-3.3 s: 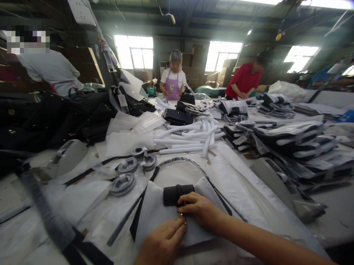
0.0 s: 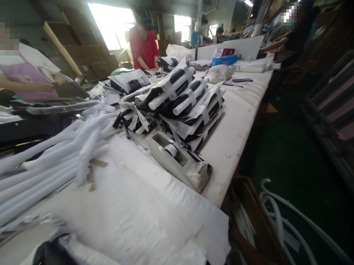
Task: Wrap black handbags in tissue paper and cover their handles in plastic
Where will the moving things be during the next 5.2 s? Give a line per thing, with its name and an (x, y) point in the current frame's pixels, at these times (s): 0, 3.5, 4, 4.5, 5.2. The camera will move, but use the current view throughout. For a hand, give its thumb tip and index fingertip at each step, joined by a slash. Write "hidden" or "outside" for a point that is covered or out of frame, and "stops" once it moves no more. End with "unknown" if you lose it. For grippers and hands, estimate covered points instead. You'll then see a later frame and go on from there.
white foam tube: (36, 195) (36, 195) outside hidden hidden

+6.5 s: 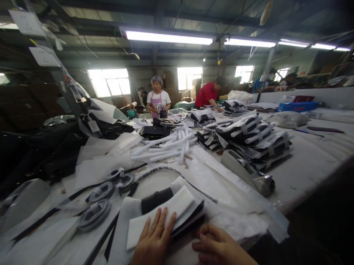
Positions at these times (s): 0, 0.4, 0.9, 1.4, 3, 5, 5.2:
black handbag with foam cover: (158, 219) (155, 220) (156, 218) (153, 212) hidden hidden hidden
folded white foam sheet: (160, 217) (156, 215) (151, 214) (147, 207) hidden hidden hidden
white tissue paper strip: (216, 221) (207, 221) (201, 218) (198, 216) (175, 180) hidden (178, 184)
left hand: (162, 230)/(175, 214) (164, 233)/(168, 211) (153, 225)/(162, 205) (151, 220)/(156, 198) unknown
right hand: (199, 237)/(201, 239) (193, 252)/(191, 233) (207, 228)/(200, 213) (196, 252)/(193, 251) (172, 178)/(171, 172) (173, 182)/(175, 178) (169, 181)/(174, 179)

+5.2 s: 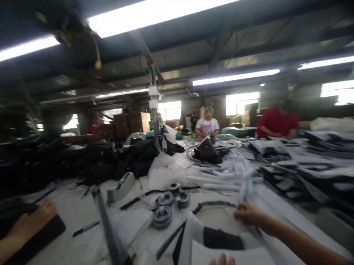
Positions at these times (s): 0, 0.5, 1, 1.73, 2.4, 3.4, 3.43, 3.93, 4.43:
black handbag with foam cover: hidden hidden (225, 258) (226, 262) outside outside outside outside (229, 264)
white tissue paper strip: (243, 225) (255, 235) outside outside outside outside outside outside outside
right hand: (232, 216)/(238, 216) (246, 226)/(245, 229) outside outside outside outside outside outside unknown

